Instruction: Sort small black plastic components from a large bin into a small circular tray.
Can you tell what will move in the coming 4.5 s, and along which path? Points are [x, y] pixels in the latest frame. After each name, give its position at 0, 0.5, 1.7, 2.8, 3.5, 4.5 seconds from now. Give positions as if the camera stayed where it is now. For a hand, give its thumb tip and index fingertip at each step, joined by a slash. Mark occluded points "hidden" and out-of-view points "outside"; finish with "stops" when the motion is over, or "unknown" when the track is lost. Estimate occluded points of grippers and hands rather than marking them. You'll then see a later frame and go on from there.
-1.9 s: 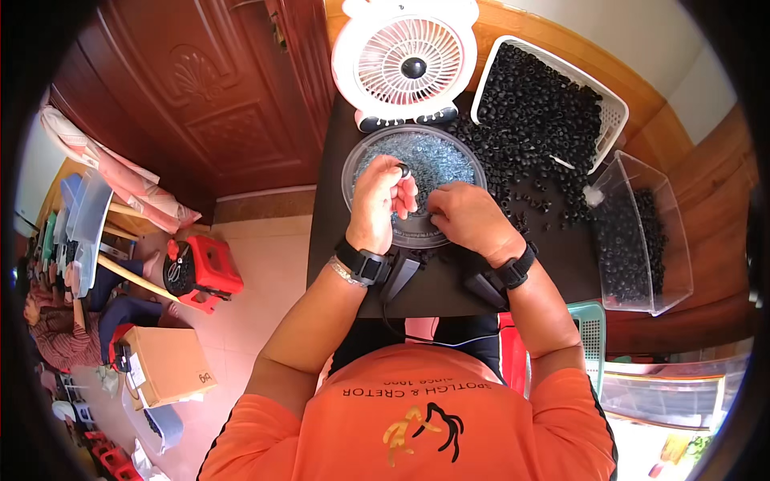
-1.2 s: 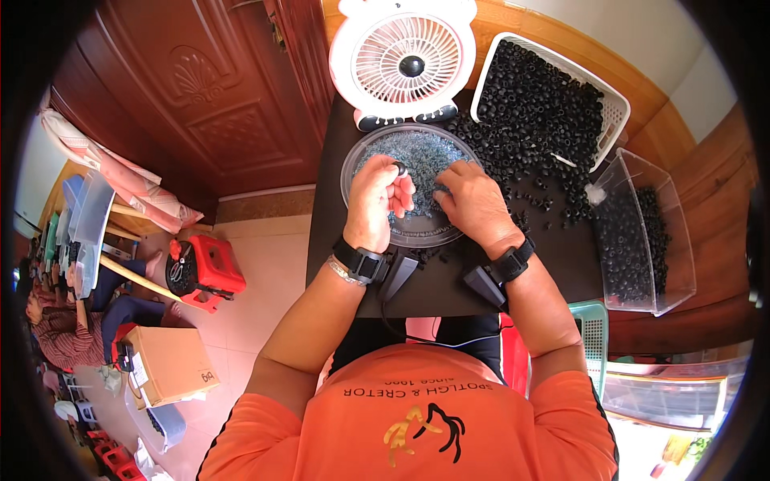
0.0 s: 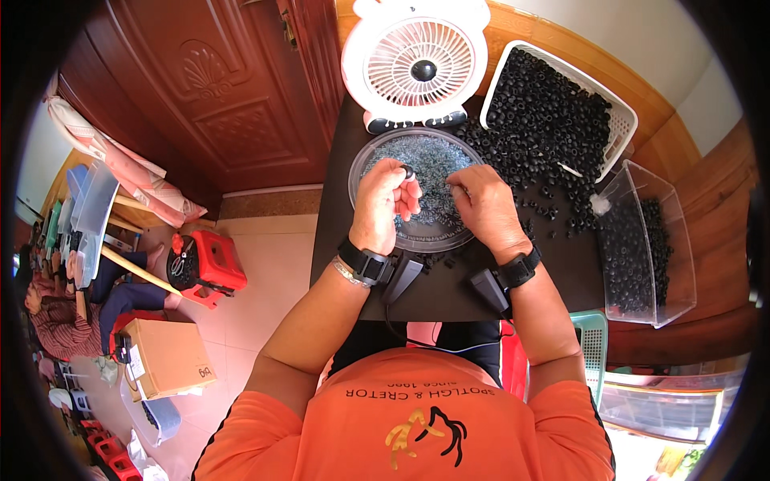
small black plastic cap: [408, 173] [410, 176] [430, 186] [420, 184] [430, 188] [439, 195]
left hand: [400, 171]/[408, 176] [402, 173]/[410, 179] [422, 184]/[430, 189] [412, 177]/[419, 184] [422, 183]/[430, 187] [427, 188]/[440, 195]
right hand: [457, 191]/[455, 184] [451, 204]/[451, 201] [464, 177]/[461, 172] [449, 202]/[452, 196] [452, 182]/[454, 184] [450, 177]/[444, 203]

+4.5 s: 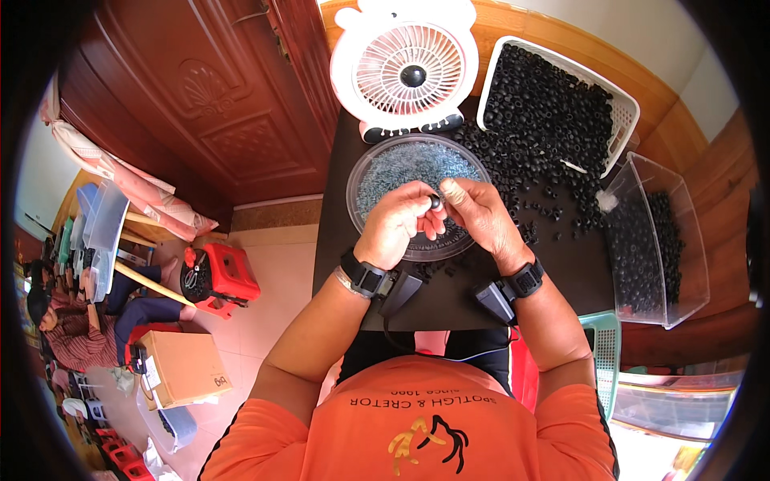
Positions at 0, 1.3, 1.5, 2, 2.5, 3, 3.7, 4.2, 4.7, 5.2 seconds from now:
left hand: [422, 196]/[436, 202] [416, 191]/[430, 195] [430, 203]/[441, 202] [420, 196]/[433, 204] [434, 201]/[444, 201] [419, 193]/[432, 192] [417, 192]/[430, 196] [429, 200]/[440, 203] [440, 206]/[450, 206] [436, 201]/[444, 201]
right hand: [446, 183]/[442, 209] [452, 193]/[451, 199] [450, 195]/[453, 207] [447, 197]/[445, 199] [456, 190]/[455, 189] [434, 208]/[429, 189] [566, 232]/[567, 224] [546, 214]/[544, 211] [463, 173]/[449, 177] [454, 177]/[449, 186]

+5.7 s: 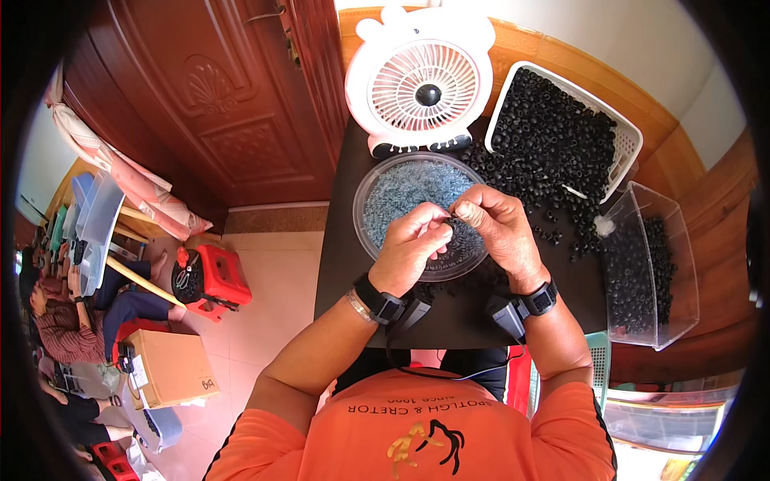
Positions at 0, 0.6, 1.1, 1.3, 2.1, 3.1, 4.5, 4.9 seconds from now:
small black plastic cap: [448, 221] [447, 221] [447, 221] [447, 221] [447, 221] [450, 235] [453, 237] hidden
small black plastic piece: [454, 215] [452, 215] [451, 215] [450, 215] [448, 215] [450, 229] [455, 231] hidden
left hand: [449, 227]/[451, 224] [448, 228]/[450, 225] [447, 228]/[449, 227] [445, 226]/[449, 228] [440, 223]/[446, 226] [445, 228]/[456, 236] [444, 226]/[451, 244] [449, 221]/[458, 233]
right hand: [459, 207]/[457, 213] [459, 208]/[458, 215] [455, 213]/[457, 218] [452, 217]/[456, 218] [445, 239]/[454, 212] [451, 246]/[456, 224] [446, 247]/[459, 226] [448, 240]/[455, 223]

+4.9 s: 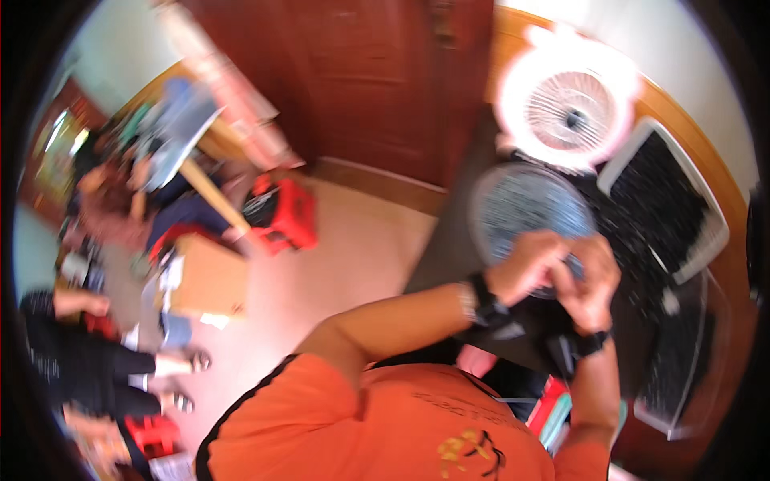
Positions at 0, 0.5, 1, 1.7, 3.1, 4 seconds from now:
small black plastic cap: hidden hidden hidden hidden [586, 260] [560, 253]
left hand: [558, 244]/[560, 257] [566, 241]/[566, 256] [565, 257]/[560, 259] [537, 226]/[547, 249] [562, 253]/[567, 258] [555, 245]/[559, 251]
right hand: [553, 260]/[565, 247] [556, 254]/[569, 239] [561, 251]/[568, 238] [646, 253]/[662, 244] [587, 273]/[592, 254] [554, 260]/[568, 246]

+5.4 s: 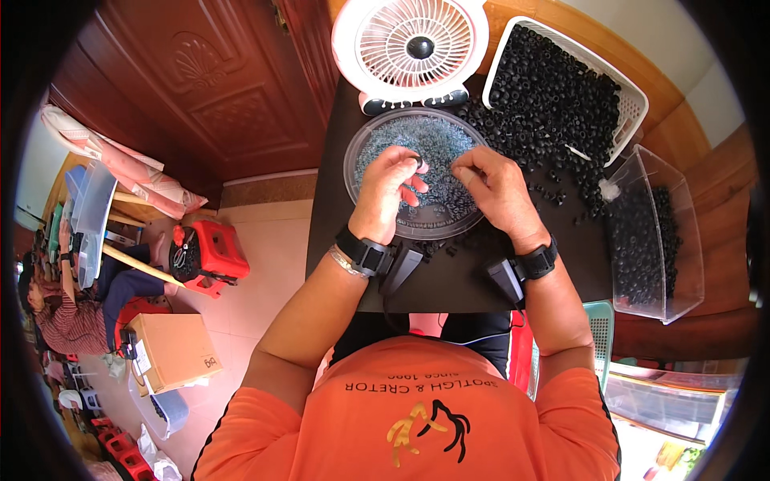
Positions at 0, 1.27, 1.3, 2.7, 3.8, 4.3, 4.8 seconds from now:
small black plastic cap: [417, 161] [447, 185] [447, 185] [453, 192] hidden [438, 179] [443, 182]
left hand: [411, 160]/[419, 160] [441, 181]/[451, 182] [440, 179]/[451, 181] [451, 195]/[457, 193] [434, 178]/[449, 186] stops
right hand: [465, 170]/[464, 163] [454, 172]/[454, 189] [454, 172]/[455, 189] [467, 190]/[462, 179] [452, 197]/[453, 172] [577, 222]/[581, 215] [575, 216]/[580, 213]

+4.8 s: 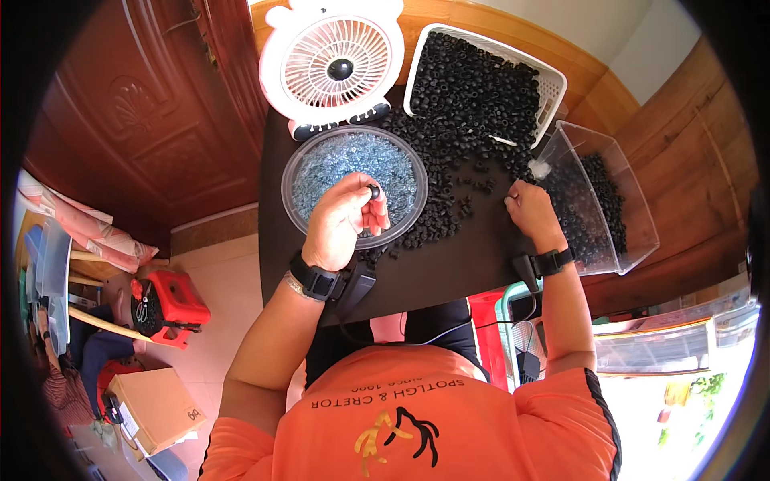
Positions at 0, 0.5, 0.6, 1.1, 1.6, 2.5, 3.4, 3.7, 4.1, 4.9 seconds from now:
small black plastic piece: hidden [420, 172] [402, 172] [385, 183] [385, 189] [377, 189] [372, 196] [379, 182] [378, 188] [376, 189]
left hand: [363, 189]/[376, 197] [378, 196]/[393, 197] [379, 193]/[393, 193] [373, 193]/[388, 193] [373, 195]/[387, 202] [364, 191]/[387, 197] [358, 197]/[381, 198] [360, 188]/[381, 196] [366, 190]/[380, 207] [367, 189]/[382, 199]
right hand: [510, 199]/[514, 195] [425, 171]/[417, 168] [407, 171]/[398, 167] [395, 182]/[382, 177] [392, 190]/[382, 184] [375, 205]/[379, 176] [370, 213]/[371, 183] [375, 205]/[380, 175] [376, 205]/[380, 178] [374, 210]/[374, 184]

